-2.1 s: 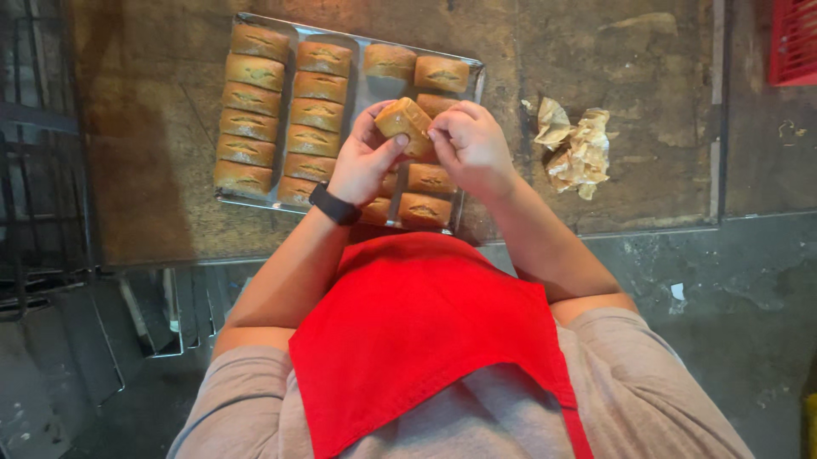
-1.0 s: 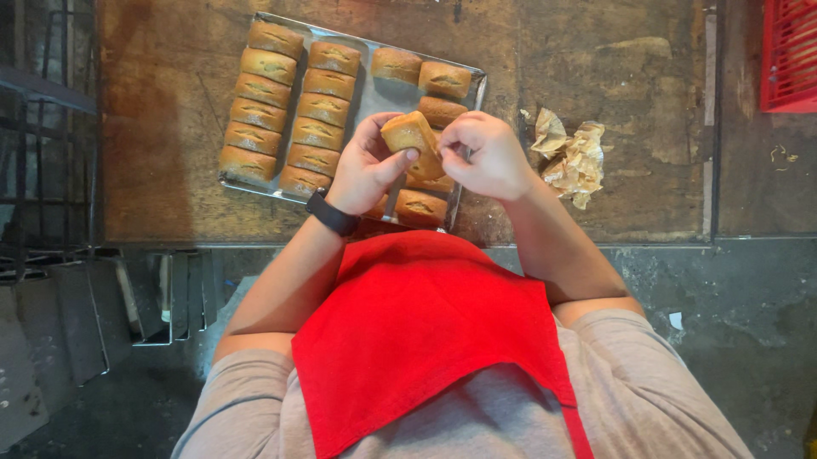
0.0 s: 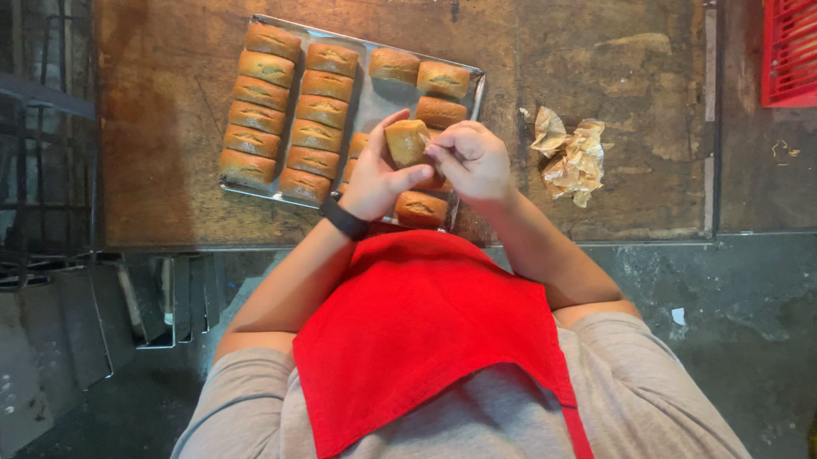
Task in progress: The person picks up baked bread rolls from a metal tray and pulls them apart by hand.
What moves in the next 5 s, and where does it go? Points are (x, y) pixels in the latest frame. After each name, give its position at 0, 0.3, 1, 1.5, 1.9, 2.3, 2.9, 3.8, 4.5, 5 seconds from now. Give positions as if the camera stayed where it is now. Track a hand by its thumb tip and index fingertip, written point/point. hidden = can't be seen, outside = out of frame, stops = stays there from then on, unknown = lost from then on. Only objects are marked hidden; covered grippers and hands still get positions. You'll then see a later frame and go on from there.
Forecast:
small golden bread loaf: (408, 143) (415, 146) (399, 145) (402, 154) (360, 114) (411, 122) (379, 99) stops
small golden bread loaf: (393, 66) (393, 66) (393, 66) (393, 66) (393, 66) (393, 66) (392, 61) (409, 100) (405, 132) (403, 144)
thin brown baking paper liner: (424, 140) (436, 148) (425, 140) (436, 145) (528, 130) (594, 148) (582, 143) stops
thin brown baking paper liner: hidden hidden hidden hidden hidden hidden hidden (425, 85) (428, 105) (457, 113)
left hand: (422, 170)/(407, 114) (410, 170)/(402, 115) (387, 160)/(382, 99) (394, 159)/(407, 119) (328, 94)/(360, 89) (390, 133)/(411, 121) (383, 144)/(385, 113) (404, 115)/(402, 76) (405, 129)/(418, 88) (387, 131)/(428, 120)
right hand: (433, 153)/(437, 149) (456, 127)/(449, 130) (444, 157)/(438, 143) (460, 125)/(445, 121) (546, 116)/(546, 105) (572, 166)/(595, 151) (412, 83)/(400, 44) (440, 91)/(435, 89) (449, 90)/(436, 98) (487, 85)/(475, 93)

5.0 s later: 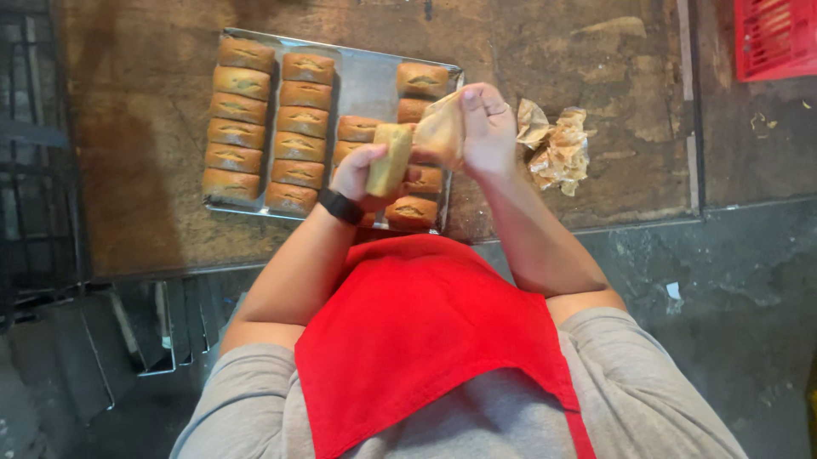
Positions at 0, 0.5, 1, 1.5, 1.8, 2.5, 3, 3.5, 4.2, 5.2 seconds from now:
small golden bread loaf: (389, 159) (376, 68) (401, 101) (400, 97) (362, 97) stops
small golden bread loaf: (411, 212) (411, 212) (411, 212) (411, 212) (420, 200) (391, 175) (395, 175) (407, 175) (400, 176) (401, 189)
thin brown baking paper liner: (440, 129) (576, 142) (583, 131) (556, 138) stops
left hand: (374, 145)/(414, 130) (362, 92)/(375, 49) (384, 119)/(401, 99) (404, 139)/(399, 88) (359, 122)/(347, 90) (404, 187)/(392, 162) (411, 187)/(397, 164) (405, 197)/(398, 152) (416, 200)/(397, 153) (397, 190)/(395, 154)
right hand: (470, 91)/(459, 99) (566, 151)/(573, 142) (552, 151)/(560, 134) (445, 167)/(444, 150) (434, 224)/(426, 191) (419, 164)/(418, 165) (424, 174)/(424, 172) (441, 152)/(438, 154) (421, 168)/(422, 163) (428, 151)/(423, 147)

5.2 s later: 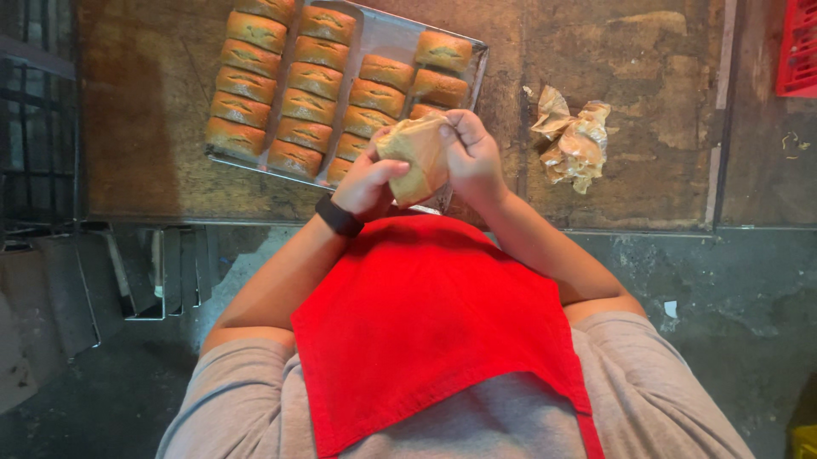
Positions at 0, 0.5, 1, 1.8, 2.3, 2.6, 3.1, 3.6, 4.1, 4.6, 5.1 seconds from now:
small golden bread loaf: (408, 166) (380, 192) (354, 147) (391, 52) (386, 52) (373, 20) stops
small golden bread loaf: (444, 51) (444, 51) (444, 51) (418, 33) (451, 30) (414, 42) (450, 89) (463, 99) (446, 108) (425, 102) (446, 39)
thin brown baking paper liner: (425, 148) (433, 149) (522, 95) (581, 134) (581, 134) (581, 134) (581, 134) (581, 134) (581, 134) (581, 134) hidden
thin brown baking paper liner: hidden hidden hidden hidden hidden hidden (465, 89) (479, 95) (483, 103) (487, 91) (579, 121)
left hand: (404, 166)/(407, 127) (381, 196)/(413, 169) (331, 134)/(364, 111) (389, 62)/(401, 34) (389, 54)/(396, 17) (433, 61)/(426, 37) (434, 87)/(444, 60) (451, 118)/(453, 63) (429, 113)/(459, 81) (402, 93)/(454, 76) (437, 53)/(457, 23)
right hand: (442, 130)/(438, 124) (441, 117)/(435, 110) (557, 105)/(554, 100) (446, 72)/(448, 33) (458, 65)/(479, 42) (432, 83)/(440, 56) (482, 68)/(473, 73) (485, 81)/(480, 84) (486, 85)/(492, 89) (523, 74)/(513, 76) (530, 150)/(561, 136)

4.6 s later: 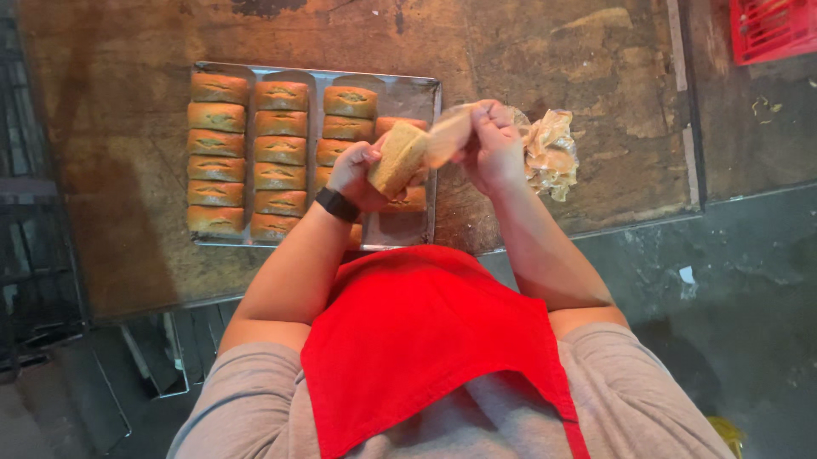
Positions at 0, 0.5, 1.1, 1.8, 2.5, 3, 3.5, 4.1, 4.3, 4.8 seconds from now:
small golden bread loaf: (397, 158) (407, 95) (393, 96) stops
small golden bread loaf: (387, 125) (387, 125) (387, 125) (357, 128) (362, 141) (375, 152) (373, 158) (405, 141) (394, 117) (398, 110)
thin brown baking paper liner: (449, 135) (546, 133) (524, 135) (524, 135) (524, 135) (524, 135) (524, 135) hidden hidden hidden
thin brown baking paper liner: hidden hidden hidden hidden (405, 128) (410, 136) (415, 146) (505, 127) (541, 123) (550, 135)
left hand: (375, 153)/(419, 125) (401, 105)/(412, 76) (393, 155)/(379, 145) (371, 137)/(347, 107) (380, 156)/(349, 111) (386, 168)/(373, 127) (348, 146)/(394, 132) (390, 122)/(407, 126) (370, 122)/(387, 103) (385, 126)/(386, 87)
right hand: (481, 108)/(472, 112) (511, 167)/(536, 149) (425, 160)/(430, 136) (389, 147)/(396, 129) (412, 112)/(399, 117) (414, 117)/(405, 125) (429, 123)/(412, 124) (494, 124)/(494, 124) (558, 110)/(557, 105) (444, 157)/(451, 134)

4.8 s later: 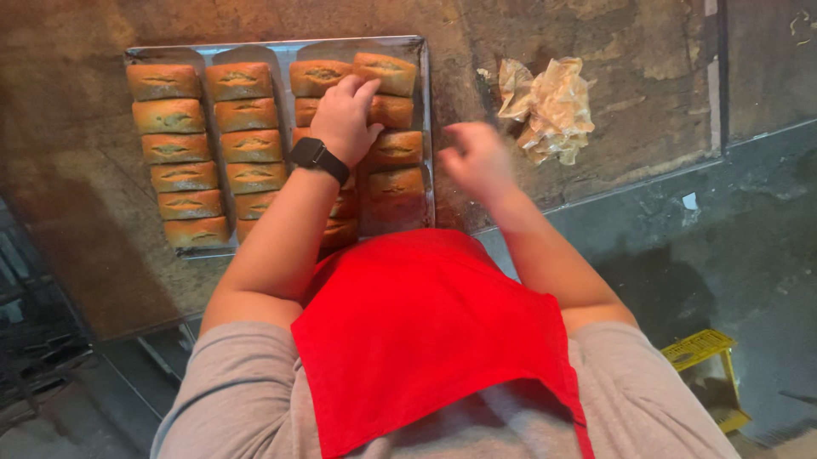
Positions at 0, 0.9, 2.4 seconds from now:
small golden bread loaf: (391, 111) (395, 130) (395, 130)
small golden bread loaf: (394, 148) (403, 160) (425, 191)
left hand: (378, 127)/(374, 84) (382, 146)/(372, 68) (433, 183)/(421, 156)
right hand: (445, 153)/(451, 127) (404, 176)/(436, 113) (458, 163)/(454, 163)

